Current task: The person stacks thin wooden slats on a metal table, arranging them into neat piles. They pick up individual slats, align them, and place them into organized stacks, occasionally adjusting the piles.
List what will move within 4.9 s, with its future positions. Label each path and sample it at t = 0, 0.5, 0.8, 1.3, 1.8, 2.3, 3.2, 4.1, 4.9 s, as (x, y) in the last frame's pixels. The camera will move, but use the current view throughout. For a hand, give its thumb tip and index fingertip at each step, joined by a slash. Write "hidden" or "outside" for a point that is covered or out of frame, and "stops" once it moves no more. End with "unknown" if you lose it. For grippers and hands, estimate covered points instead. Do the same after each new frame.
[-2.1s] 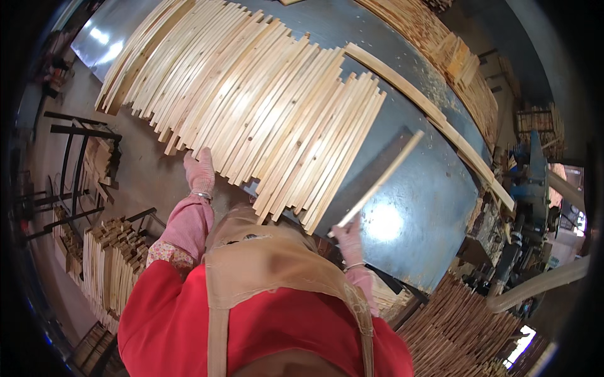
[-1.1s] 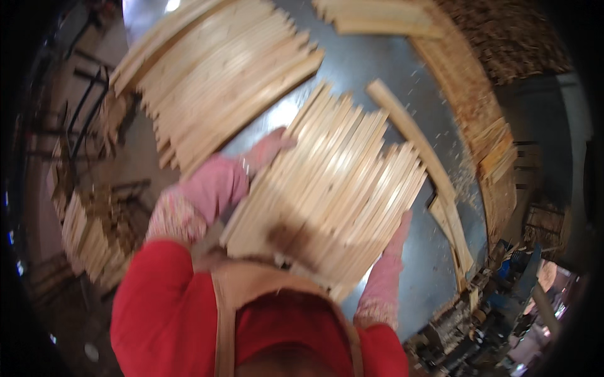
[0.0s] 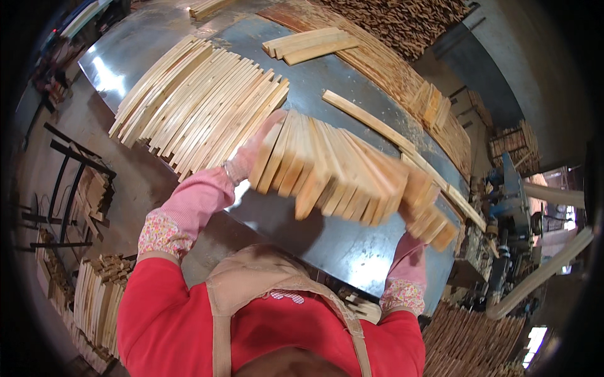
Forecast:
bundle of pale wooden slats: (344, 170) (312, 194) (323, 193) (319, 186) (326, 190) (326, 190) (325, 187) (330, 180) (330, 180)
knotted wooden slat: hidden hidden (253, 140) (256, 161) (390, 270) (360, 337) hidden hidden hidden
yellowish wooden slat: hidden hidden hidden hidden hidden hidden (291, 172) (286, 169) (296, 160)
left hand: (285, 145)/(287, 114) (251, 207)/(245, 188) (264, 197)/(255, 179) (239, 182)/(243, 179) (282, 198)/(283, 184) (256, 169)/(239, 172) (269, 205)/(251, 186) (260, 200)/(249, 188) (298, 201)/(283, 174)
right hand: (439, 192)/(422, 174) (357, 247)/(362, 245) (360, 244)/(362, 242) (346, 239)/(364, 232) (354, 277)/(373, 278) (340, 331)/(338, 333) (334, 144)/(336, 133) (295, 142)/(318, 134) (362, 147)/(364, 144)

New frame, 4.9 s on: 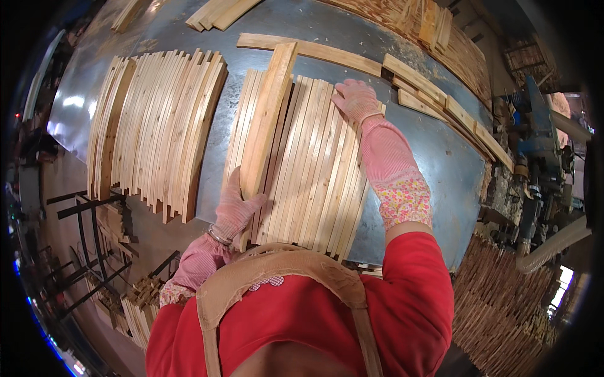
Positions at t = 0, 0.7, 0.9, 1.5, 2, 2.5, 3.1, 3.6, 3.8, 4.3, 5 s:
bundle of pale wooden slats: hidden hidden hidden hidden (123, 150) (123, 150) (148, 141) (170, 128) (167, 125) (92, 52) (153, 156)
yellowish wooden slat: (264, 132) (218, 149) (194, 157) (193, 189) (155, 114) hidden hidden hidden hidden hidden hidden
thin wooden slat: hidden (320, 156) (323, 154) (183, 195) (137, 117) hidden hidden hidden hidden hidden hidden
left hand: (264, 196)/(242, 167) (238, 207)/(221, 183) (216, 207)/(194, 184) (152, 201)/(152, 187) (138, 171)/(129, 151) (118, 157)/(109, 141) (151, 194)/(139, 189) (174, 131)/(167, 123) (166, 133)/(164, 120) (100, 62)/(118, 43) (149, 181)/(151, 170)
right hand: (336, 96)/(340, 88) (343, 71)/(341, 67) (303, 150)/(312, 139) (186, 235)/(182, 184) (129, 127)/(149, 119) (133, 135)/(150, 114) (212, 123)/(229, 114) (214, 106)/(239, 104) (220, 102)/(240, 100) (185, 46)/(215, 16) (224, 183)/(233, 174)

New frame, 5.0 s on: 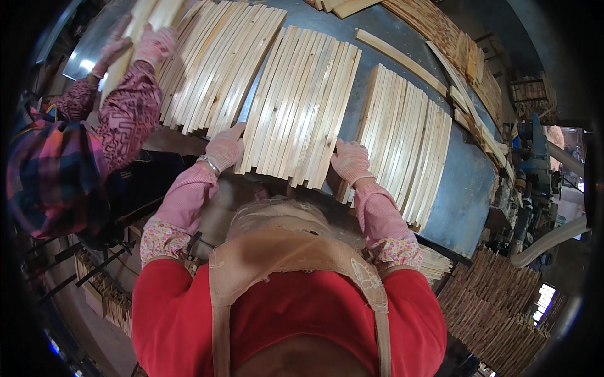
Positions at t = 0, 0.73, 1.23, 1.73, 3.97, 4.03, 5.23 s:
bundle of pale wooden slats: (401, 146) (392, 147) (375, 131) (297, 83) hidden hidden hidden
bundle of pale wooden slats: (300, 106) (306, 104) (302, 95) (214, 47) hidden hidden hidden
small batch of pale slats: (215, 68) (215, 68) (215, 68) (158, 26) hidden hidden hidden
long knotted wooden slat: (404, 61) (404, 61) (404, 61) (404, 61) (326, 62) (320, 66) (395, 109)
flat wooden slat: hidden hidden hidden hidden (395, 70) (390, 69) (398, 126)
left hand: (242, 137)/(242, 126) (243, 151)/(231, 141) (231, 142)/(213, 124) (155, 104)/(142, 94) (293, 122)/(287, 123) (288, 127)/(281, 127) (352, 149)/(343, 142)
right hand: (334, 154)/(340, 148) (438, 180)/(433, 184) (409, 153)/(407, 159) (335, 103)/(337, 104) (405, 84)/(396, 87) (400, 88)/(389, 91) (352, 162)/(355, 154)

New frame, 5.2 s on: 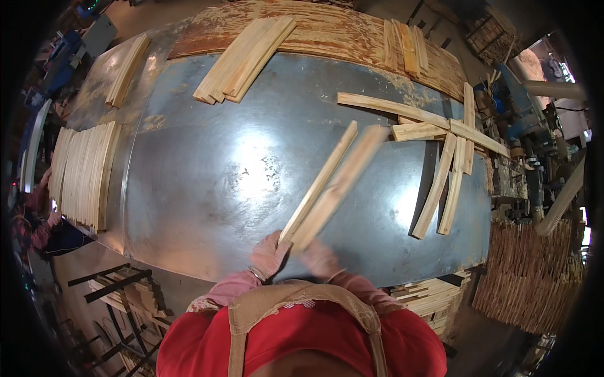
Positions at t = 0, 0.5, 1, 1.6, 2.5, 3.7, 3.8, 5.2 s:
long knotted wooden slat: (319, 184) (285, 187) (266, 179) (265, 180) (275, 186) (301, 179) (306, 179) (311, 195)
flat wooden slat: (340, 188) (287, 194) (272, 189) (275, 187) (290, 194) (304, 182) (309, 182) (306, 198)
flat wooden slat: (394, 108) (391, 106) (334, 127) (330, 117) (252, 60) hidden hidden hidden
pale wooden slat: hidden hidden hidden hidden hidden (426, 181) (426, 181) (316, 203)
left hand: (290, 244)/(283, 235) (267, 258)/(255, 251) (264, 260)/(248, 250) (266, 257)/(252, 248) (275, 268)/(260, 255) (288, 236)/(275, 223) (294, 236)/(280, 223) (318, 260)/(302, 243)
right hand: (298, 252)/(303, 238) (382, 111)/(385, 92) (330, 146)/(344, 118) (347, 175)/(362, 160) (253, 86)/(246, 85) (429, 308)/(425, 316) (424, 308)/(420, 316) (327, 232)/(325, 222)

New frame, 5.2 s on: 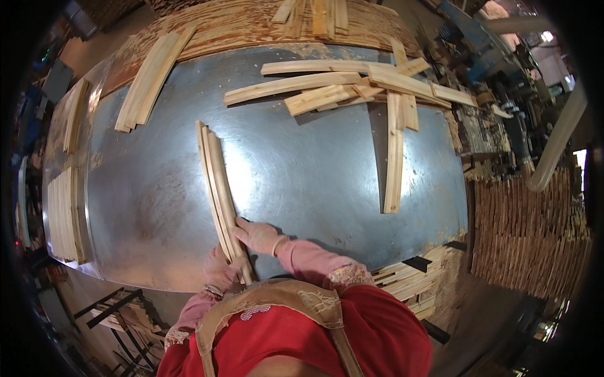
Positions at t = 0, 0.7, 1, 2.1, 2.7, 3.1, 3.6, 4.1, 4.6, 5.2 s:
long knotted wooden slat: (211, 198) (188, 175) (190, 172) (229, 220) (229, 220) (222, 203) (213, 196) (212, 194) (219, 197) (208, 205)
flat wooden slat: (218, 200) (196, 182) (198, 176) hidden hidden hidden hidden hidden hidden hidden
pale wooden slat: (227, 203) (202, 186) (205, 180) hidden hidden hidden hidden hidden hidden hidden
flat wooden slat: (326, 67) (318, 93) (343, 172) (332, 206) (171, 223) stops
thin wooden slat: hidden hidden hidden hidden hidden hidden (326, 64) (328, 86) (302, 159) (231, 200)
left hand: (240, 260)/(225, 244) (213, 244)/(195, 234) (215, 232)/(197, 221) (239, 254)/(212, 238) (185, 253)/(164, 238) (243, 245)/(216, 224) (229, 250)/(202, 233) (229, 252)/(203, 234) (235, 243)/(209, 229) (242, 241)/(204, 230)
right hand: (234, 231)/(241, 220) (313, 108)/(314, 87) (331, 187)/(323, 169) (351, 238)/(358, 220) (250, 230)/(260, 212) (253, 230)/(258, 210) (388, 114)/(404, 95) (370, 137)/(380, 119) (357, 205)/(362, 189) (288, 176)/(297, 162)

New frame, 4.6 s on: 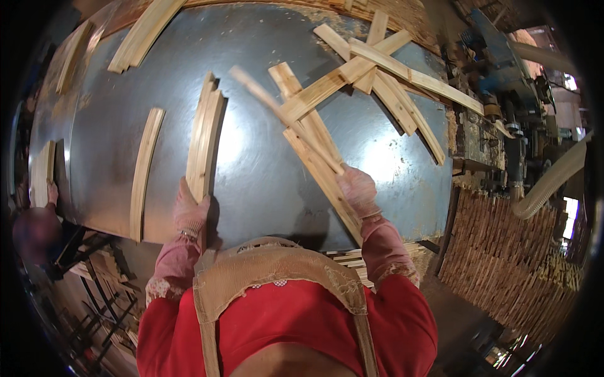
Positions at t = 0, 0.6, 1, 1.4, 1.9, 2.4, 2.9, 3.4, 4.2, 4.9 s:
long knotted wooden slat: (195, 146) (183, 152) (181, 148) (183, 149) (187, 161) (167, 179) (167, 179) (176, 174) (173, 147) (177, 146)
thin wooden slat: (288, 121) (209, 151) (205, 153) (202, 152) hidden hidden hidden hidden hidden hidden
tan wooden slat: (344, 75) (344, 75) (305, 97) (213, 168) (219, 170) hidden hidden hidden hidden hidden
knotted wooden slat: (321, 184) (321, 184) (321, 184) (321, 184) (310, 168) (193, 197) (133, 183) stops
thin wooden slat: hidden hidden hidden hidden hidden hidden (222, 167) (214, 162) (205, 159) (198, 160)
flat wooden slat: (310, 123) (310, 123) (310, 123) (310, 123) (310, 123) (310, 123) (310, 120) (303, 150) (210, 157) (206, 157)
pale wooden slat: hidden hidden hidden hidden hidden hidden (407, 113) (407, 113) (407, 113) (349, 142)
left hand: (205, 196)/(181, 178) (212, 195)/(176, 178) (208, 194)/(173, 178) (212, 193)/(172, 173) (216, 190)/(178, 170) (207, 194)/(214, 177) (149, 206)/(133, 197) (214, 200)/(188, 176) (211, 194)/(184, 173) (207, 196)/(180, 174)
right hand: (335, 178)/(344, 164) (270, 135)/(281, 123) (311, 86)/(306, 89) (235, 200)/(245, 179) (332, 187)/(339, 169) (241, 200)/(231, 182) (332, 173)/(350, 152) (214, 220)/(222, 205) (272, 129)/(291, 120) (344, 189)/(347, 179)

